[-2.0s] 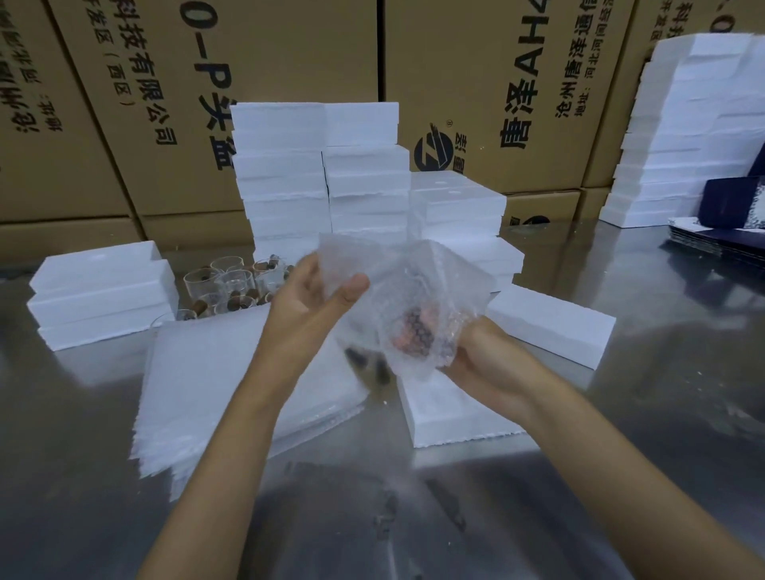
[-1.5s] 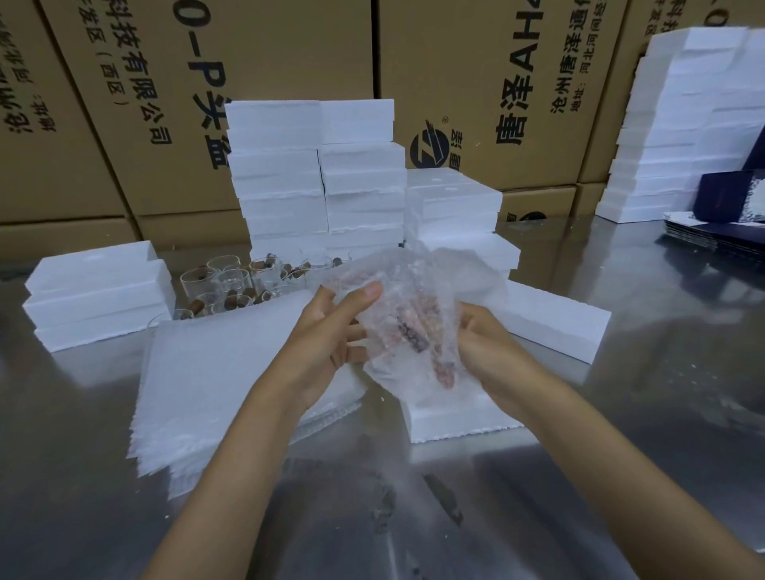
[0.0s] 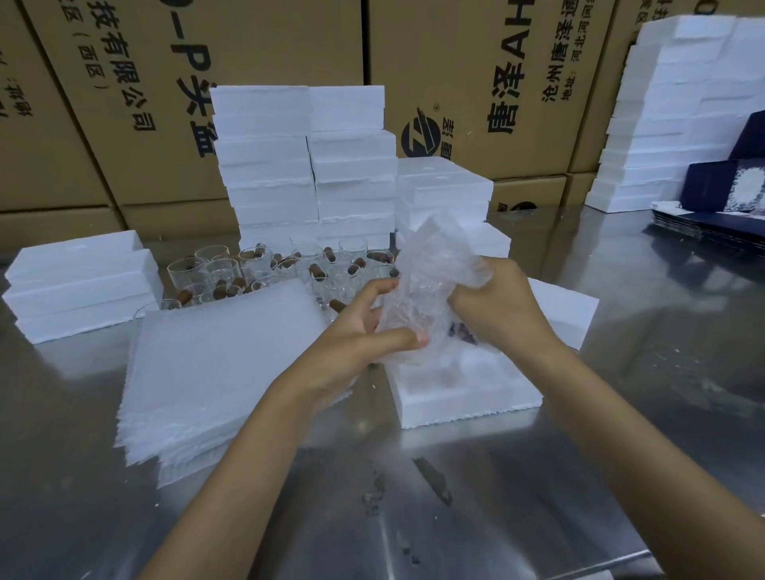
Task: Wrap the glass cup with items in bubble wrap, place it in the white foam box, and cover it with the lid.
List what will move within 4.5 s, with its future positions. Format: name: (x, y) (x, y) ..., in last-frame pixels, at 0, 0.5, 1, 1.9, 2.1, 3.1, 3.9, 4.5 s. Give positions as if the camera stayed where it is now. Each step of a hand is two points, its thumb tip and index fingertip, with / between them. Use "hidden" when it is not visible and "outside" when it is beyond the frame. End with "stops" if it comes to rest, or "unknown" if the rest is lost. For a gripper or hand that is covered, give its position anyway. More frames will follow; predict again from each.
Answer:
glass cup with wooden handle: (416, 317) (473, 373) (456, 393) (447, 393) (444, 387) (428, 329) (424, 330) hidden
bubble wrap bag: (428, 293) (472, 363) (455, 380) (449, 391) (444, 383) (429, 326) (424, 326) hidden
white foam lid: (562, 311) (562, 311) (562, 311) (562, 311) (562, 311) (562, 311) (499, 262) (443, 324)
left hand: (427, 339)/(414, 288) (477, 385)/(491, 347) (463, 385)/(457, 373) (447, 388)/(435, 404) (442, 380)/(443, 363) (425, 334)/(423, 304) (420, 330)/(423, 292) (396, 313)/(398, 298)
right hand: (453, 292)/(456, 301) (476, 356)/(485, 355) (476, 407)/(463, 373) (452, 415)/(446, 382) (452, 414)/(442, 390) (485, 337)/(501, 300) (500, 300)/(514, 245) (457, 361)/(442, 301)

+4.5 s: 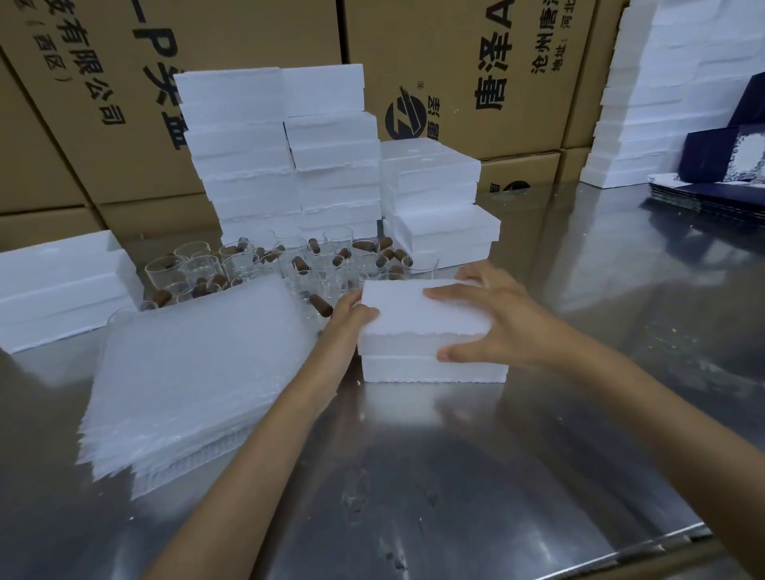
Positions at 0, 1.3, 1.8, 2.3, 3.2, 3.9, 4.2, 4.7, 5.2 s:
white foam box base: (433, 365) (292, 279) (21, 330) (55, 334) (60, 315) stops
white foam lid: (428, 315) (267, 229) outside (18, 312) (100, 271) stops
white foam box base: (446, 225) (446, 225) (446, 225) (446, 225) (446, 225) (446, 225) (459, 226) (475, 243) (499, 261)
left hand: (378, 306)/(380, 290) (275, 224)/(223, 236) outside (2, 309)/outside (99, 253)/(73, 259) (404, 219)/(399, 225) (420, 218)/(409, 224) (449, 235)/(425, 228) (472, 266)/(446, 243)
right hand: (441, 354)/(425, 291) (341, 226)/(356, 246) (392, 269)/(400, 278) (400, 294)/(402, 302) (401, 299)/(400, 302) (485, 250)/(519, 233) (488, 234)/(492, 232) (520, 256)/(517, 260) (542, 263)/(551, 280)

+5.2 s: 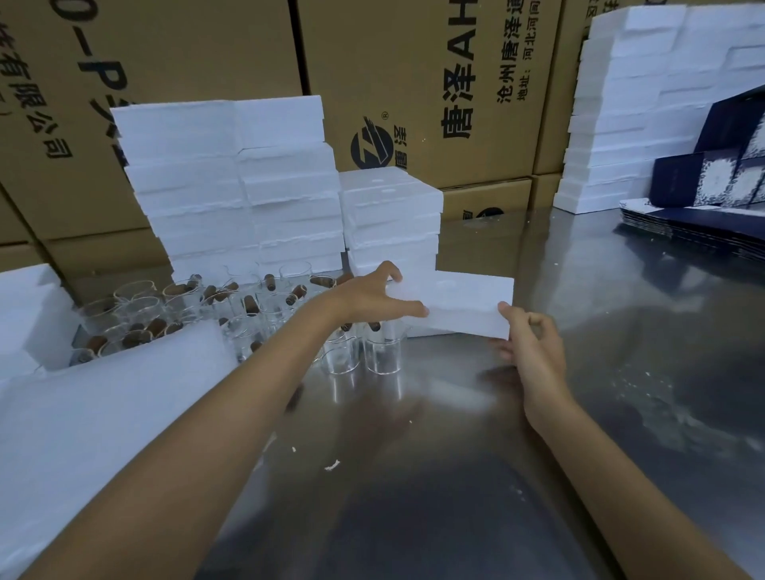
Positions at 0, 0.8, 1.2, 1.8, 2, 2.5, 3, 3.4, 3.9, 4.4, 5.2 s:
white foam box base: (457, 301) (442, 317) (503, 376) (317, 521) (260, 577) stops
glass cup with wooden handle: (382, 348) (382, 348) (382, 348) (382, 348) (382, 348) (373, 362) (275, 273) (274, 356) (283, 363) (308, 348) (289, 354)
bubble wrap bag: hidden hidden hidden hidden (95, 433) (130, 423) (134, 407) (184, 389) (188, 333) (249, 324) (294, 364)
left hand: (427, 308)/(403, 280) (397, 295)/(379, 271) (378, 299)/(381, 283) (328, 337)/(342, 324) (343, 363)/(349, 340) (204, 369)/(164, 389) (184, 337)/(193, 355) (184, 320)/(202, 347) (268, 338)/(287, 333) (340, 398)/(315, 264) (272, 336)/(241, 270)
right hand: (502, 304)/(512, 322) (461, 342)/(471, 326) (526, 397)/(541, 378) (412, 415)/(418, 398) (431, 342)/(388, 309) (398, 350)/(379, 353) (300, 313)/(294, 316) (309, 372)/(335, 385) (313, 359)/(324, 389) (336, 363)/(313, 354) (310, 384)/(307, 343)

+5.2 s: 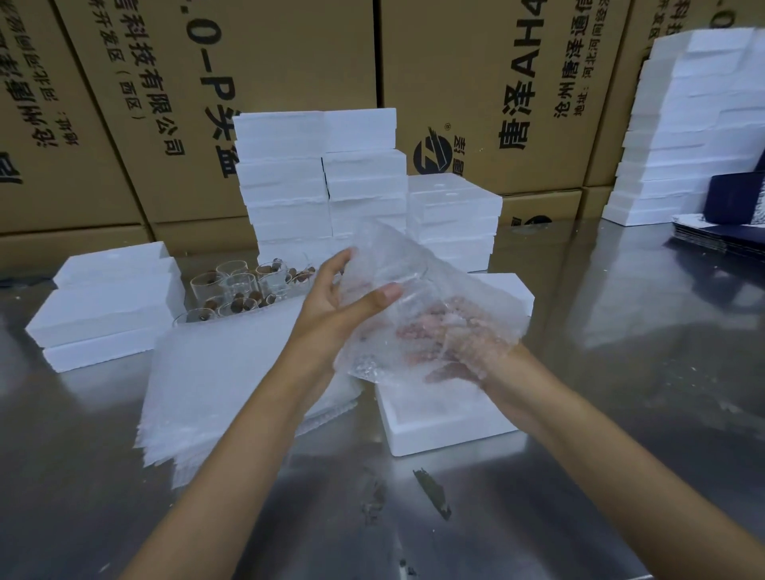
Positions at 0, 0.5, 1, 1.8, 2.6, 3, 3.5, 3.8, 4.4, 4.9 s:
white foam lid: (508, 291) (508, 291) (508, 291) (508, 291) (508, 291) (508, 291) (508, 291) (508, 291) (508, 291) (469, 294)
glass cup with wooden handle: (400, 311) (369, 290) (412, 315) (432, 412) (431, 431) (426, 429) (424, 432) (426, 352) (431, 351) (431, 345)
bubble wrap bag: (424, 309) (404, 302) (431, 283) (442, 388) (434, 429) (428, 427) (424, 430) (429, 350) (437, 349) (434, 342)
left hand: (399, 292)/(363, 247) (386, 288)/(379, 276) (410, 303)/(409, 289) (440, 442)/(436, 376) (418, 419)/(421, 433) (424, 421)/(424, 418) (437, 452)/(432, 413) (431, 373)/(414, 315) (415, 360)/(409, 317) (423, 359)/(412, 312)
right hand: (428, 328)/(414, 304) (477, 291)/(463, 290) (458, 283)/(442, 294) (468, 373)/(480, 388) (438, 451)/(426, 402) (433, 445)/(426, 412) (441, 456)/(424, 419) (475, 379)/(487, 340) (481, 365)/(476, 338) (496, 318)/(505, 274)

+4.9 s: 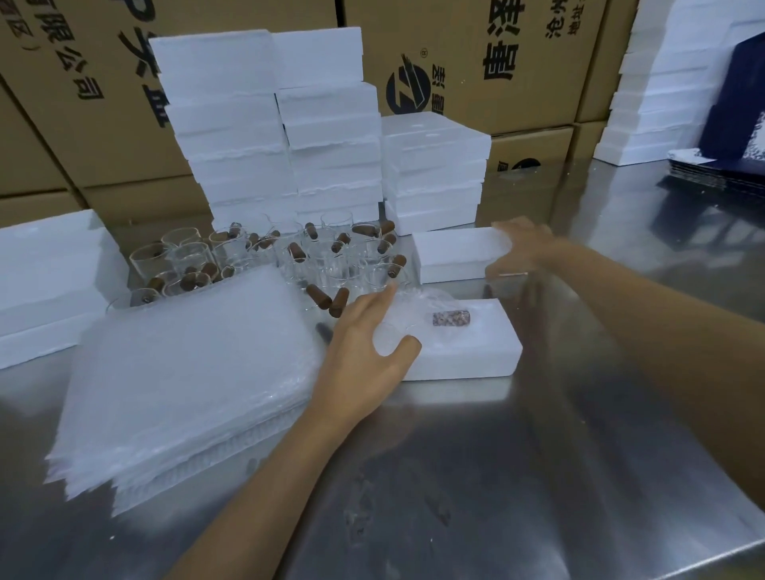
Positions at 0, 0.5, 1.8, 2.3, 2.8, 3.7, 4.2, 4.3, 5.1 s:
white foam box base: (454, 344) (454, 344) (446, 357) (439, 311) (198, 293) outside outside (9, 342) (51, 325)
white foam lid: (461, 254) (476, 247) (441, 302) (439, 252) (205, 221) outside outside (7, 298) (42, 284)
left hand: (409, 333)/(394, 278) (415, 332)/(399, 279) (392, 301)/(382, 306) (392, 259)/(363, 228) (201, 221)/(143, 244) outside (51, 293)/outside (53, 282)/outside (357, 187)/(345, 178)
right hand: (488, 277)/(496, 226) (483, 277)/(507, 232) (486, 272)/(497, 282) (513, 245)/(490, 252) (321, 212)/(330, 229) (384, 307)/(382, 319) (382, 310)/(381, 323) (380, 313)/(379, 323) (476, 265)/(481, 260)

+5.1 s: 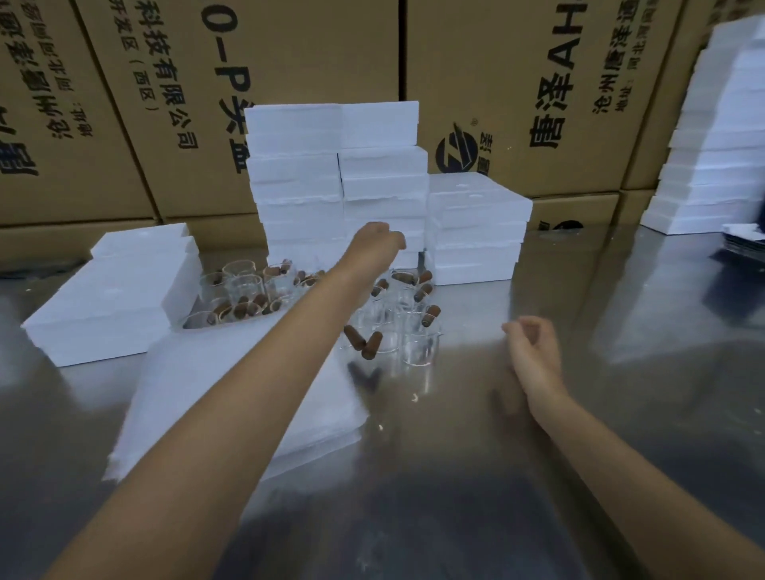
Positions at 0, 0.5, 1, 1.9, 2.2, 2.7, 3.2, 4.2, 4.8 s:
white foam box base: (480, 232) (480, 232) (486, 236) (506, 391) (485, 419) stops
white foam lid: (482, 206) (482, 206) (488, 209) (526, 342) (510, 386) (544, 328) (522, 345) (555, 372) (555, 372)
glass cup with wooden handle: (420, 338) (420, 338) (420, 338) (420, 338) (420, 338) (420, 338) (420, 338) (429, 311) (412, 333)
bubble wrap bag: hidden hidden hidden hidden hidden hidden (227, 382) (251, 383) (372, 324)
left hand: (400, 243)/(390, 232) (437, 238)/(444, 240) (445, 230)/(454, 230) (462, 322)/(451, 345) (444, 370)/(422, 374) (494, 313)/(464, 294) (424, 343)/(421, 343) (300, 329)/(304, 342) (419, 353)/(430, 363)
right hand: (507, 325)/(514, 319) (524, 281)/(538, 255) (520, 271)/(518, 228) (612, 423)/(587, 383) (608, 428)/(596, 411) (616, 363)/(594, 344) (556, 334)/(552, 302) (439, 344)/(455, 368) (431, 354)/(433, 386)

